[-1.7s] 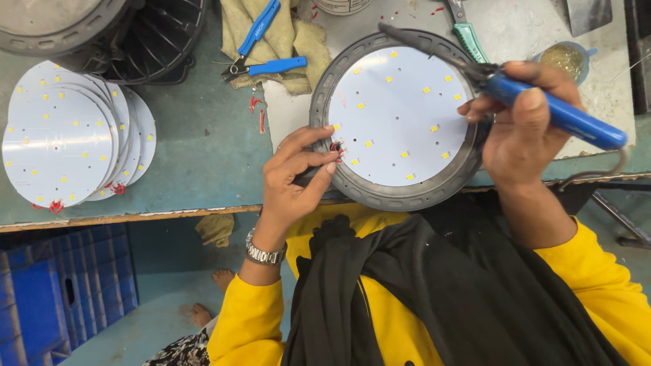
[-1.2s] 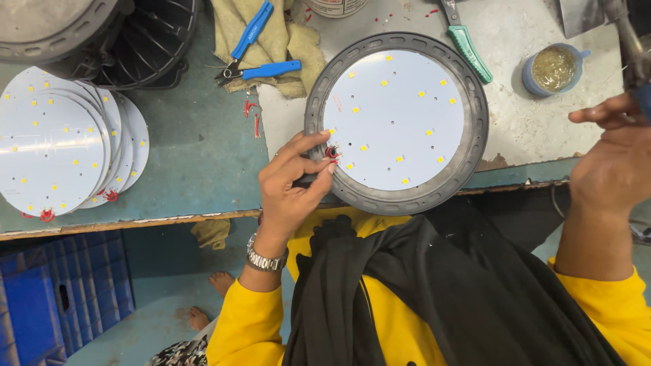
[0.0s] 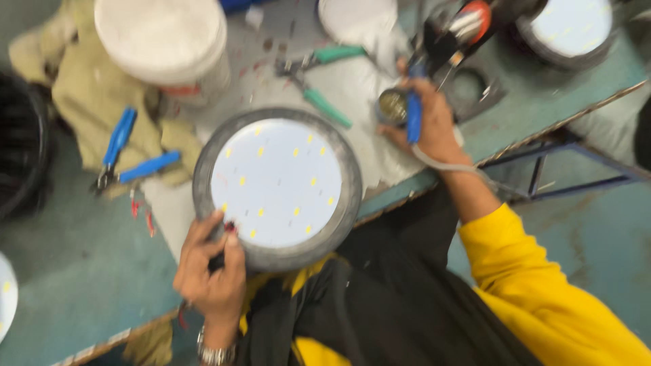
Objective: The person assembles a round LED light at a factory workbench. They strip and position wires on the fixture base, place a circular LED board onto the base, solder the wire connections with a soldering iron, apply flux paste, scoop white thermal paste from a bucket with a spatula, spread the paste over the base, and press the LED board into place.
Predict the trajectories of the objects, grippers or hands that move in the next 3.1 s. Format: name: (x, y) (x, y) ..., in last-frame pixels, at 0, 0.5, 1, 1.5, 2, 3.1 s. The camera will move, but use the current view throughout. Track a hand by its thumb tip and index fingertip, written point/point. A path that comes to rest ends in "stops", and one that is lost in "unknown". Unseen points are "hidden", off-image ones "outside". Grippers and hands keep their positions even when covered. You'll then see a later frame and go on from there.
blue soldering iron: (416, 79) (396, 99) (282, 142) (273, 155) (275, 157) (284, 149)
small blue flux cup: (394, 106) (346, 150) (259, 203) (250, 212) (249, 213) (263, 200)
left hand: (230, 234)/(225, 243) (234, 233)/(228, 236) (242, 223)/(235, 224) (247, 223)/(240, 223) stops
right hand: (381, 129)/(407, 85) (341, 182)/(386, 119) (278, 221)/(271, 173) (277, 227)/(266, 197) (275, 228)/(263, 200) (285, 218)/(278, 192)

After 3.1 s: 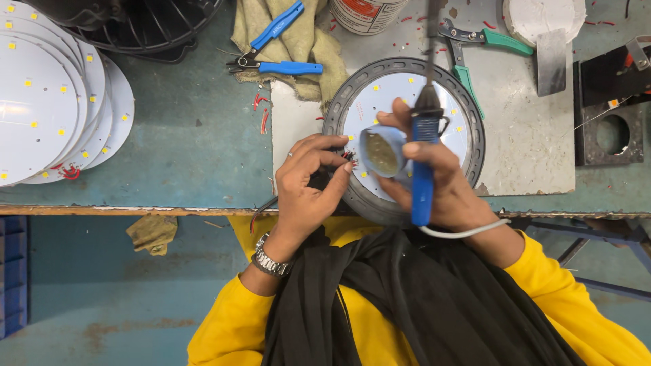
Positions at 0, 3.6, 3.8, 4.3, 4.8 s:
small blue flux cup: (384, 151) (508, 130) stops
left hand: (348, 166)/(343, 163) (331, 170)/(320, 176) stops

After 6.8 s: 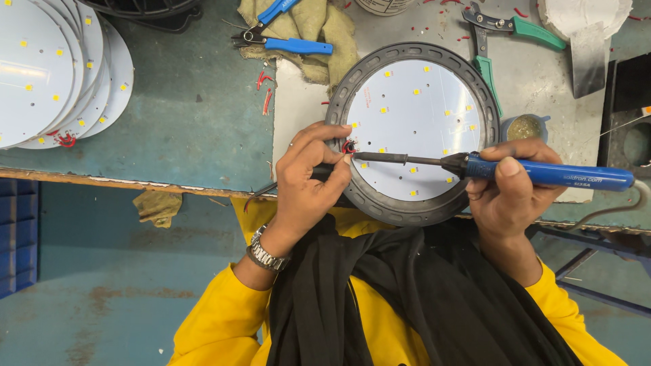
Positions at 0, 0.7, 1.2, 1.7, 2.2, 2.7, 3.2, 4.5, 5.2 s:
blue soldering iron: (490, 168) (495, 169) (493, 170) (498, 167) outside outside hidden hidden hidden
round white LED board: (413, 130) (413, 130) (413, 130) (413, 130) (413, 130) (413, 130) (413, 130) (419, 146) (413, 148)
left hand: (344, 160)/(334, 162) (344, 160)/(336, 162) (345, 159)/(335, 163) (344, 158)/(334, 161) (326, 165)/(321, 161) (300, 160)/(295, 159) (332, 166)/(325, 141) (386, 89)/(391, 63) (404, 51)/(390, 56)
right hand: (511, 162)/(498, 162) (515, 164)/(509, 161) (502, 165)/(497, 164) (513, 161)/(506, 160) outside outside (593, 176)/(599, 172) (417, 202)/(449, 141) (411, 207)/(447, 138)

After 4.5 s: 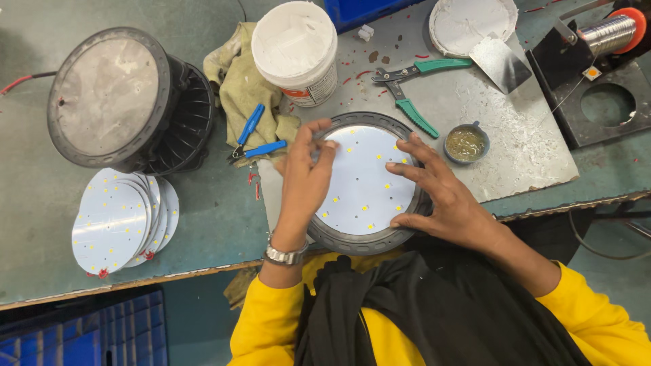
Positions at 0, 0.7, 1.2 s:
left hand: (330, 147)/(329, 129) (336, 116)/(332, 123) (351, 103)/(329, 130)

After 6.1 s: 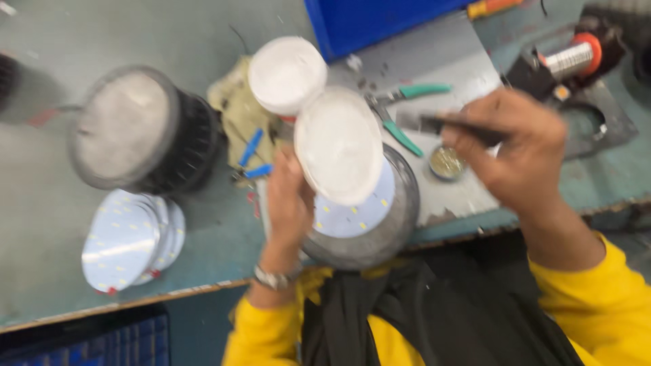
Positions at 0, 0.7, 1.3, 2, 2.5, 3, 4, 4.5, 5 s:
white lid with thermal paste: (339, 145) (357, 176) (349, 169) (353, 174) (352, 175) (352, 179) (342, 183) (339, 181) (319, 176)
flat metal spatula: (448, 126) (358, 132) (359, 122) (370, 124) (349, 178) (347, 197) (373, 135) (357, 134) (378, 138)
left hand: (297, 161)/(308, 150) (309, 184)/(326, 177) (307, 188)/(320, 169) (308, 190)/(324, 177) (302, 185)/(318, 174) (299, 187)/(325, 160) (292, 190)/(315, 159) (290, 192)/(309, 156) (281, 201)/(304, 180)
right hand: (447, 128)/(457, 115) (381, 132)/(378, 124) (378, 124)/(368, 117) (398, 135)/(377, 120) (385, 180)/(362, 173) (375, 204)/(349, 195) (382, 137)/(374, 131) (377, 135)/(366, 129) (381, 146)/(380, 128)

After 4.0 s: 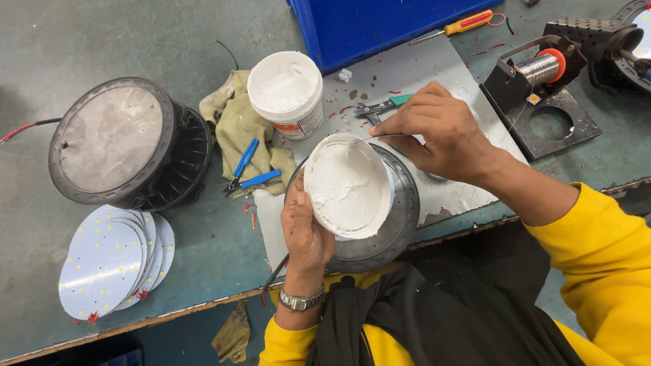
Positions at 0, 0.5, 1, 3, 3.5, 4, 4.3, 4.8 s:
white lid with thermal paste: (348, 186) (345, 184) (329, 178) (230, 208) (241, 203) (280, 201) stops
flat metal spatula: (378, 137) (363, 136) (382, 140) hidden (296, 124) (274, 167) (279, 151) (285, 149)
left hand: (301, 194)/(318, 163) (298, 196)/(312, 161) (292, 204)/(312, 183) (185, 248)/(204, 220) (202, 240)/(217, 212) (248, 236)/(263, 217) (249, 236)/(265, 217) (249, 241)/(270, 224)
right hand: (387, 139)/(379, 133) (382, 137)/(372, 132) (386, 148)/(383, 131) (343, 115)/(328, 111) (322, 128)/(305, 124) (292, 166)/(268, 162) (286, 157)/(269, 157) (299, 154)/(283, 146)

